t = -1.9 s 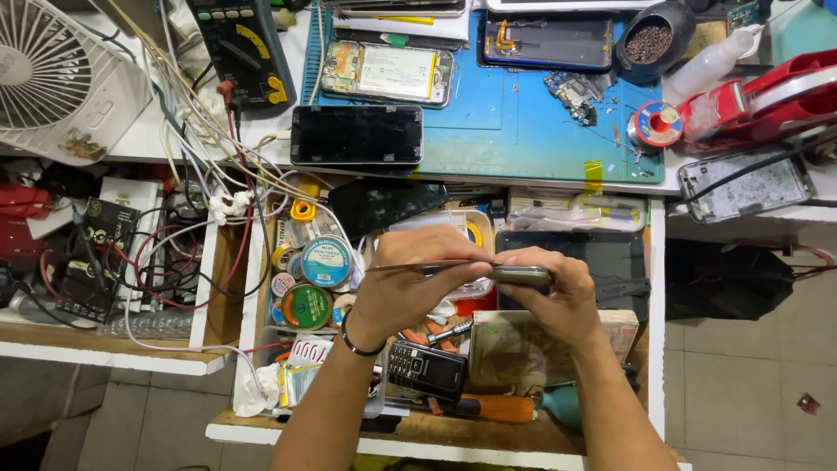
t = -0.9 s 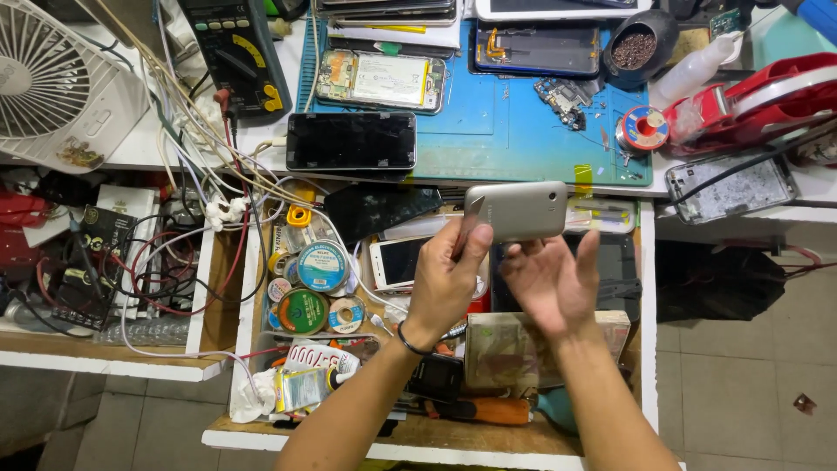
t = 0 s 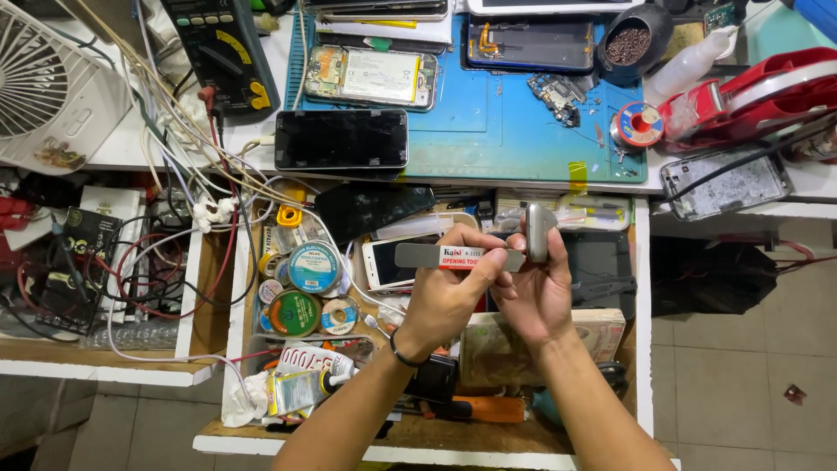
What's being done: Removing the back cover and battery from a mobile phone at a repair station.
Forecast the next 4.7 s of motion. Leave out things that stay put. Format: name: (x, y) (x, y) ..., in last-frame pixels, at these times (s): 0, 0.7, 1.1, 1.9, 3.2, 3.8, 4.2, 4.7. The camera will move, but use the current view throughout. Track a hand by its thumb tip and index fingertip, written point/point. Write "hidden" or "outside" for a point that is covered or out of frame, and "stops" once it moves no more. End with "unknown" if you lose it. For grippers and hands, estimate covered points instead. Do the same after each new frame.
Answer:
small white Samsung phone: (536, 234) (542, 235) (556, 239) (536, 241) (534, 242) (545, 242) (527, 239) (509, 234)
phone back cover, silver outside and white inside: (539, 234) (543, 235) (556, 239) (537, 241) (534, 242) (545, 242) (527, 239) (509, 234)
flat metal opening tool with red and white label: (458, 258) (455, 261) (445, 247) (450, 245) (431, 235) (362, 226) (503, 292) (466, 259)
left hand: (512, 254)/(514, 244) (506, 253)/(506, 246) (496, 251)/(498, 241) (495, 249)/(497, 243) (480, 246)/(478, 251) (403, 226)/(413, 221) (500, 276)/(479, 272) (506, 272)/(472, 271)
right hand: (555, 232)/(521, 218) (550, 237)/(519, 243) (556, 238)/(526, 236) (543, 239)/(500, 242) (526, 247)/(506, 234) (546, 242)/(521, 231) (507, 251)/(497, 263) (512, 242)/(536, 189)

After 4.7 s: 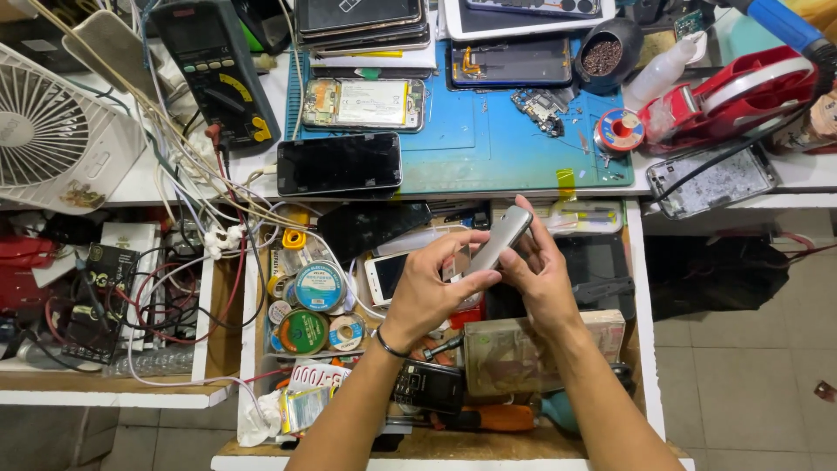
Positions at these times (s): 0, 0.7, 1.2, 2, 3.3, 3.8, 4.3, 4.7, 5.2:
small white Samsung phone: (498, 242) (505, 242) (509, 238) (513, 236) (525, 242) (540, 240) (530, 237) (542, 229) (528, 237)
phone back cover, silver outside and white inside: (498, 242) (505, 242) (509, 238) (513, 236) (449, 210) (504, 174) stops
flat metal opening tool with red and white label: (458, 268) (463, 294) (472, 301) (481, 292) (412, 234) (487, 156) (432, 255) (436, 254) (431, 267)
black and silver Samsung battery: hidden hidden hidden hidden (524, 247) (539, 247) (529, 241) (541, 233) (525, 244)
left hand: (496, 278)/(464, 279) (495, 281)/(453, 287) (496, 272)/(465, 288) (497, 272)/(473, 282) (415, 229)/(412, 240) (464, 171)/(464, 153) (424, 254)/(412, 261) (425, 251)/(426, 248) (475, 269)/(474, 246)
right hand: (503, 249)/(524, 198) (512, 244)/(530, 196) (515, 240)/(536, 192) (521, 241)/(538, 193) (542, 231)/(522, 210) (572, 222)/(538, 205) (533, 243)/(534, 202) (542, 229)/(543, 204) (602, 232)/(538, 198)

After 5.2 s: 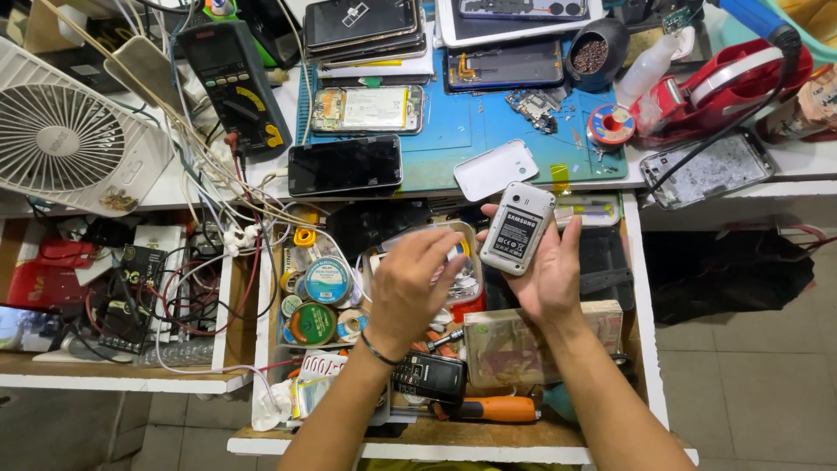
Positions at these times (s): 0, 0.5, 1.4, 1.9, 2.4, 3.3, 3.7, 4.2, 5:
small white Samsung phone: (518, 228) (516, 234) (488, 248) (484, 258) (485, 260) (491, 254) (492, 253) (513, 238) (525, 235)
black and silver Samsung battery: (515, 234) (512, 241) (487, 257) (470, 255) (383, 199) (408, 218) (412, 221) (466, 245) (424, 229)
left hand: (466, 258)/(465, 236) (515, 277)/(512, 235) (488, 273)/(493, 248) (468, 257)/(473, 241) (372, 212)/(369, 194) (406, 223)/(401, 206) (413, 225)/(409, 213) (460, 260)/(480, 255) (422, 232)/(427, 221)
right hand: (587, 221)/(527, 191) (554, 225)/(517, 194) (516, 236)/(486, 201) (509, 237)/(471, 220) (526, 229)/(462, 222) (539, 224)/(470, 215) (537, 225)/(473, 215) (491, 246)/(510, 209) (582, 227)/(513, 214)

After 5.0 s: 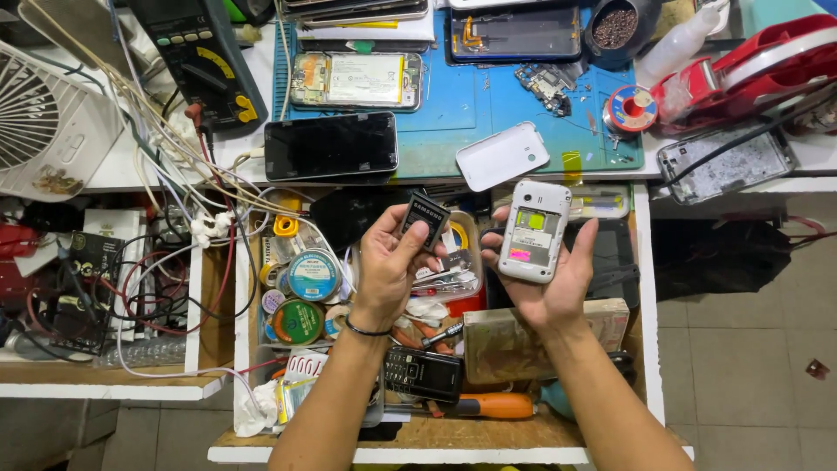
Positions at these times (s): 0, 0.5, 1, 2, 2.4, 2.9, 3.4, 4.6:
small white Samsung phone: (534, 230) (529, 232) (529, 233) (511, 246) (509, 246) (525, 243) (528, 240) (480, 269)
black and silver Samsung battery: (422, 221) (429, 221) (410, 218) (410, 211) (401, 210) (399, 210) (413, 224) (417, 289)
left hand: (421, 225)/(426, 212) (431, 226)/(434, 212) (408, 214)/(399, 189) (413, 220)/(409, 205) (403, 217)/(399, 208) (399, 217)/(396, 207) (415, 224)/(418, 213) (457, 253)/(455, 238)
right hand: (597, 224)/(521, 206) (592, 217)/(512, 210) (572, 215)/(509, 205) (527, 261)/(516, 186) (523, 254)/(514, 188) (534, 232)/(519, 191) (535, 230)/(524, 190) (488, 259)/(486, 203)

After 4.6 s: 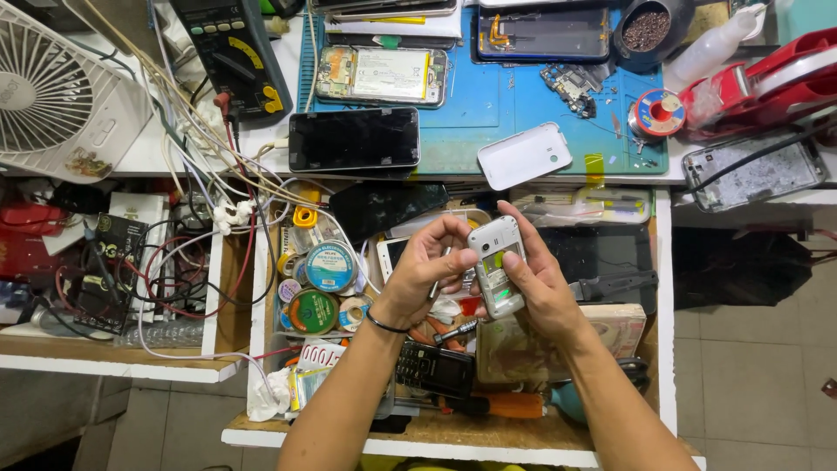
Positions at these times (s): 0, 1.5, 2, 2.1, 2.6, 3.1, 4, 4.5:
small white Samsung phone: (500, 267) (493, 249) (528, 247) (543, 239) (541, 230) (533, 232) (494, 250) (480, 270)
black and silver Samsung battery: (435, 284) (424, 262) (472, 249) (492, 244) (519, 247) (518, 252) hidden hidden
left hand: (478, 250)/(475, 235) (367, 214)/(404, 245) (464, 241)/(471, 233) (493, 252)/(491, 231) (508, 265)/(527, 257) (507, 268)/(523, 259) (498, 247)/(492, 256) (489, 265)/(469, 279)
right hand: (508, 257)/(507, 201) (470, 292)/(528, 203) (501, 258)/(572, 189) (539, 236)/(584, 185) (607, 242)/(588, 189) (549, 247)/(582, 192) (514, 243)/(514, 200) (501, 260)/(500, 227)

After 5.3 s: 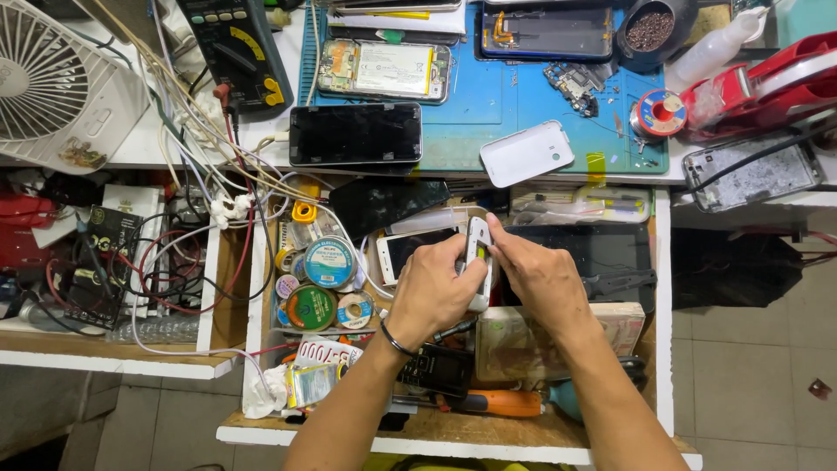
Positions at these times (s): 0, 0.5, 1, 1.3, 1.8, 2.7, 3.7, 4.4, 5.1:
small white Samsung phone: (477, 263) (477, 263) (476, 262) (476, 260) (481, 242) (501, 212) (557, 219) (540, 223) (561, 215)
black and silver Samsung battery: hidden hidden hidden hidden hidden hidden (422, 250) (423, 194) (409, 190)
left hand: (482, 263)/(466, 278) (480, 263)/(466, 276) (478, 262)/(466, 274) (480, 262)/(468, 275) (481, 242)/(482, 250) (481, 231)/(487, 251) (418, 258)/(433, 211) (422, 208)/(417, 206) (411, 202)/(411, 198)
right hand: (498, 249)/(487, 221) (493, 251)/(485, 221) (505, 250)/(484, 222) (495, 251)/(481, 222) (527, 234)/(518, 200) (564, 228)/(525, 257) (558, 242)/(542, 204) (559, 229)/(556, 190) (600, 225)/(578, 180)

